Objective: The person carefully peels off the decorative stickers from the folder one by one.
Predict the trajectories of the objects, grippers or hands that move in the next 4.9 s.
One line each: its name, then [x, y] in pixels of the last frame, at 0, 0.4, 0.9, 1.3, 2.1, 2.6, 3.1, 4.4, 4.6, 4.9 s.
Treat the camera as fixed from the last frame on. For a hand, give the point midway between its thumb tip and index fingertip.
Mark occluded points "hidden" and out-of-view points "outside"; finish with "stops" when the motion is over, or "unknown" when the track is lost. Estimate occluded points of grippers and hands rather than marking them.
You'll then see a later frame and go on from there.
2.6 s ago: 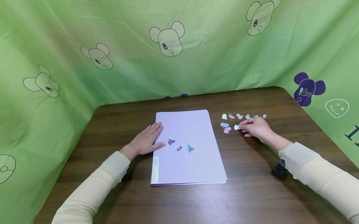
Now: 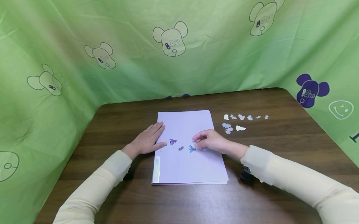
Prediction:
blue cartoon sticker: [192, 149] [192, 149] [191, 149] [191, 149] [192, 149] [192, 149] [192, 149] [194, 146] [196, 145] [202, 140]
right hand: [204, 143] [201, 147] [201, 148] [201, 150] [201, 149] [201, 150] [202, 151] [205, 145] [207, 144] [213, 140]

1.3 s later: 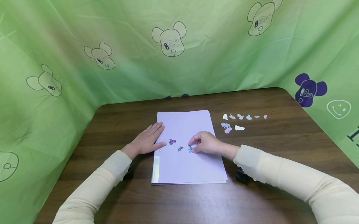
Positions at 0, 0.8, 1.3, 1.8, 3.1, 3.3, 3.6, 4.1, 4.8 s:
blue cartoon sticker: [191, 149] [191, 149] [191, 149] [191, 149] [193, 146] [196, 144] [201, 140] [211, 137] [218, 132]
right hand: [200, 149] [200, 148] [200, 149] [201, 150] [204, 145] [206, 144] [212, 140] [219, 137] [230, 133]

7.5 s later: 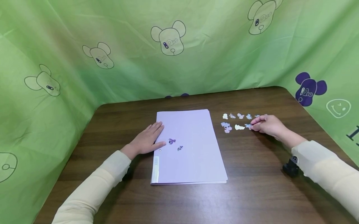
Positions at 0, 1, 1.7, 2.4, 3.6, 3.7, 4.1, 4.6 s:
right hand: [260, 126] [237, 125] [204, 138] [192, 148] stops

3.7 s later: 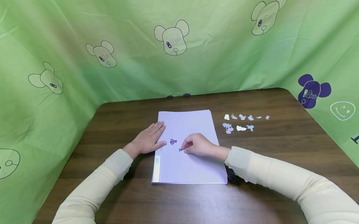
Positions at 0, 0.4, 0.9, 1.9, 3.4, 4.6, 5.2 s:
small gray-purple sticker: [181, 149] [181, 149] [181, 149] [182, 149] [202, 136] [242, 127] [259, 125]
right hand: [193, 151] [192, 150] [192, 150] [194, 149] [213, 138] [254, 126] [269, 126]

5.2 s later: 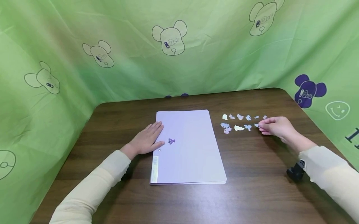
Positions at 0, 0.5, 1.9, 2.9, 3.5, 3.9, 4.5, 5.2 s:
right hand: [267, 125] [268, 126] [268, 127] [232, 128] [203, 135] [187, 139] [180, 141] [180, 142]

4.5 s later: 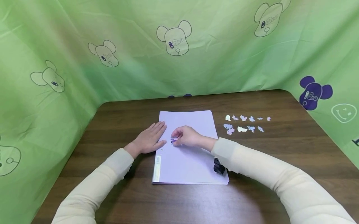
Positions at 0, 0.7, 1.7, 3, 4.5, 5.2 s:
purple cartoon sticker: [173, 142] [174, 142] [174, 140] [194, 134] [247, 121] [268, 123]
right hand: [182, 141] [183, 142] [183, 142] [203, 135] [257, 120] [279, 123]

